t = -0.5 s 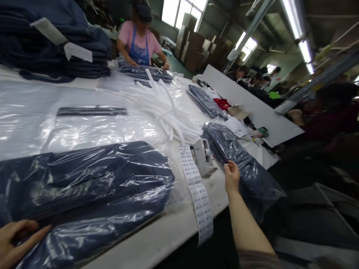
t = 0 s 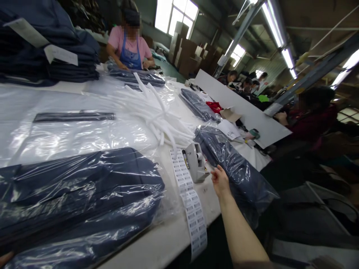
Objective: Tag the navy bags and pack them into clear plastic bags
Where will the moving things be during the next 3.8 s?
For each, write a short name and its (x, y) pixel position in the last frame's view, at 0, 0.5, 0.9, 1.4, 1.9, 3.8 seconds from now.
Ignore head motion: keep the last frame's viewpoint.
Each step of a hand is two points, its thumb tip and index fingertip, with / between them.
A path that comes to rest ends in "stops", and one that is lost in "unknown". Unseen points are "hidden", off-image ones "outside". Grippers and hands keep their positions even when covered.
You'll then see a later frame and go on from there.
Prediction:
navy bag in clear plastic: hidden (18, 233) outside (9, 242) (27, 240) outside
right hand: (212, 168)/(213, 167) (189, 176)/(194, 180) (128, 201)/(135, 184) outside/(48, 260) outside/(48, 256) (128, 187)/(140, 189)

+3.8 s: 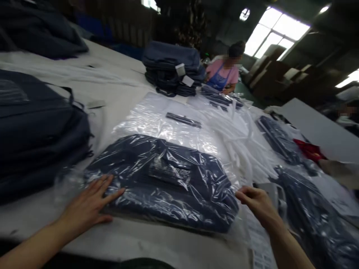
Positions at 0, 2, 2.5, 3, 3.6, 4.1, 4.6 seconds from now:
navy bag in clear plastic: (163, 181) (227, 138) (141, 136) (136, 199) (141, 199) (132, 198) (132, 198)
strip of barcode labels: (259, 243) (259, 243) (259, 243) (259, 243) (259, 243) (259, 243) outside
left hand: (110, 219)/(121, 191) (143, 190)/(148, 176) (39, 107)/(89, 115) (18, 180)/(26, 184) (80, 208)/(89, 187) unknown
right hand: (234, 193)/(237, 200) (241, 138)/(250, 139) (168, 175)/(160, 171) (121, 263)/(125, 223) (192, 223)/(197, 206) outside outside

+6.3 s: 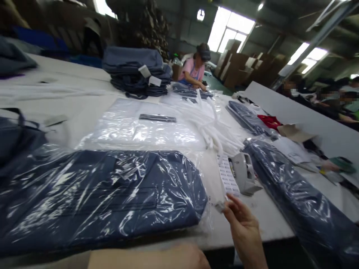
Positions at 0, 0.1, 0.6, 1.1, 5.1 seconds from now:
small barcode sticker: (220, 205) (200, 197) (124, 164) (122, 176) hidden
left hand: outside outside/(198, 268) (114, 180)/(121, 172) (113, 189)/(119, 169) unknown
right hand: (224, 207)/(225, 195) (204, 195)/(207, 180) (124, 161)/(130, 153) (124, 174)/(128, 166) unknown

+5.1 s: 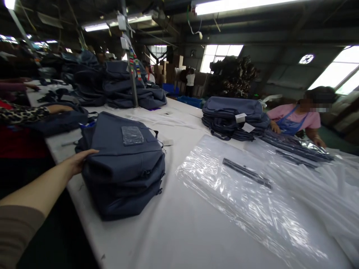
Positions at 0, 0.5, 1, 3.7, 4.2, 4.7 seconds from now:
navy bag with handles: hidden (168, 161) outside outside outside outside

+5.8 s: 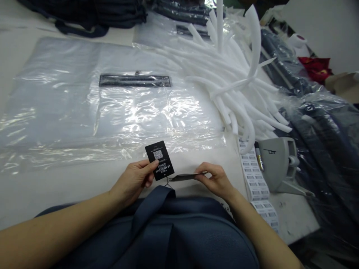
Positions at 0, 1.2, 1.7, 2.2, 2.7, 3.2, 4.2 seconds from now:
black hang tag with QR code: (159, 160) (160, 163) (159, 164) (159, 161) (158, 162) (162, 165) (172, 149)
black and white brand hang tag: (185, 177) (187, 167) (183, 168) (189, 168) (185, 169) (193, 166) (184, 159)
left hand: (161, 161)/(155, 171) (162, 159)/(151, 152) (162, 159)/(150, 153) (160, 157)/(146, 152) (160, 157)/(150, 148) (158, 154)/(154, 154) (176, 142)/(169, 145)
right hand: (196, 175)/(196, 176) (201, 168)/(198, 173) (201, 169)/(196, 172) (204, 167)/(196, 171) (202, 173)/(192, 165) (202, 167)/(205, 166) (195, 157)/(193, 157)

